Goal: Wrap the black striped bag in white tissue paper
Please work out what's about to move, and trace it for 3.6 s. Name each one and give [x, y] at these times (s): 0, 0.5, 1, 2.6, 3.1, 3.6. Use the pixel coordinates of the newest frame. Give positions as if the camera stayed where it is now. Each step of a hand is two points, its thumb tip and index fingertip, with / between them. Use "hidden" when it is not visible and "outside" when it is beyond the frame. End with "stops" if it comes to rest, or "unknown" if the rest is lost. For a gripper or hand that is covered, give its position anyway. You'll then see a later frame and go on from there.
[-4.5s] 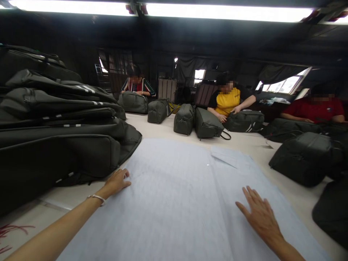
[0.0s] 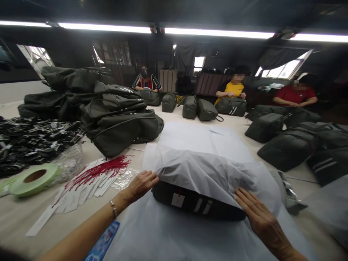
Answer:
white tissue paper sheet: [201, 176] [205, 175] [202, 174] [210, 239] outside [208, 260]
left hand: [154, 182]/[155, 183] [190, 157]/[193, 146] [196, 176]/[201, 162] outside outside [93, 243]/[91, 239]
right hand: [251, 210]/[234, 197] [245, 185]/[239, 176] [214, 181]/[217, 163] outside outside unknown

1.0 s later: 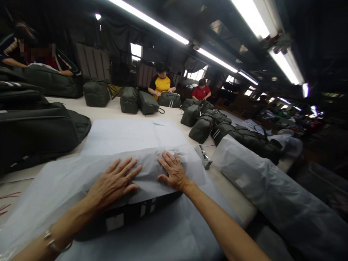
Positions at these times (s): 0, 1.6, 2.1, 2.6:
white tissue paper sheet: [144, 178] [161, 236] outside outside
right hand: [158, 178]/[159, 159] outside outside unknown

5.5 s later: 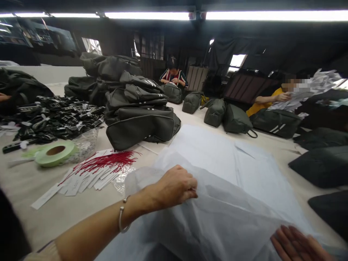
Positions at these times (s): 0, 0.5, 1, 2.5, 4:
white tissue paper sheet: [212, 214] [201, 222] [221, 221] [218, 217] [207, 205]
left hand: [196, 200]/[191, 194] [206, 216]/[192, 203] [201, 184]/[191, 182] [171, 159]/[166, 158] outside/[298, 236]

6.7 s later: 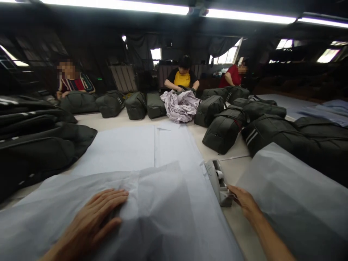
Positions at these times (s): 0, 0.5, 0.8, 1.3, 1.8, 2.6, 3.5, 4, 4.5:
white tissue paper sheet: [114, 214] [76, 238] [71, 238] [61, 238] [51, 240] [104, 205] [56, 250] [51, 257] outside
piece of clear tape: hidden [228, 202] [195, 198] [124, 189] [125, 189] [125, 189] [125, 189] hidden hidden
left hand: [120, 222]/[128, 200] [120, 221]/[126, 205] [123, 222]/[126, 208] [122, 223]/[121, 214] [123, 222]/[119, 216] [121, 218]/[128, 201] [118, 221]/[126, 204] outside/[2, 215] outside
right hand: [227, 185]/[226, 188] [231, 206]/[236, 212] unknown

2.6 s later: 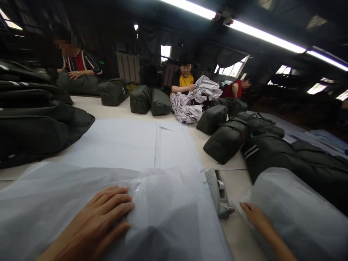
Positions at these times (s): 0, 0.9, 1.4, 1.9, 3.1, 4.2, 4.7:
white tissue paper sheet: [109, 207] [47, 260] outside outside outside outside outside
piece of clear tape: hidden [226, 219] hidden hidden [12, 221] hidden hidden
left hand: [127, 224]/[136, 205] [122, 228]/[133, 208] outside outside outside outside outside
right hand: [238, 200]/[241, 205] [225, 211]/[227, 220] unknown

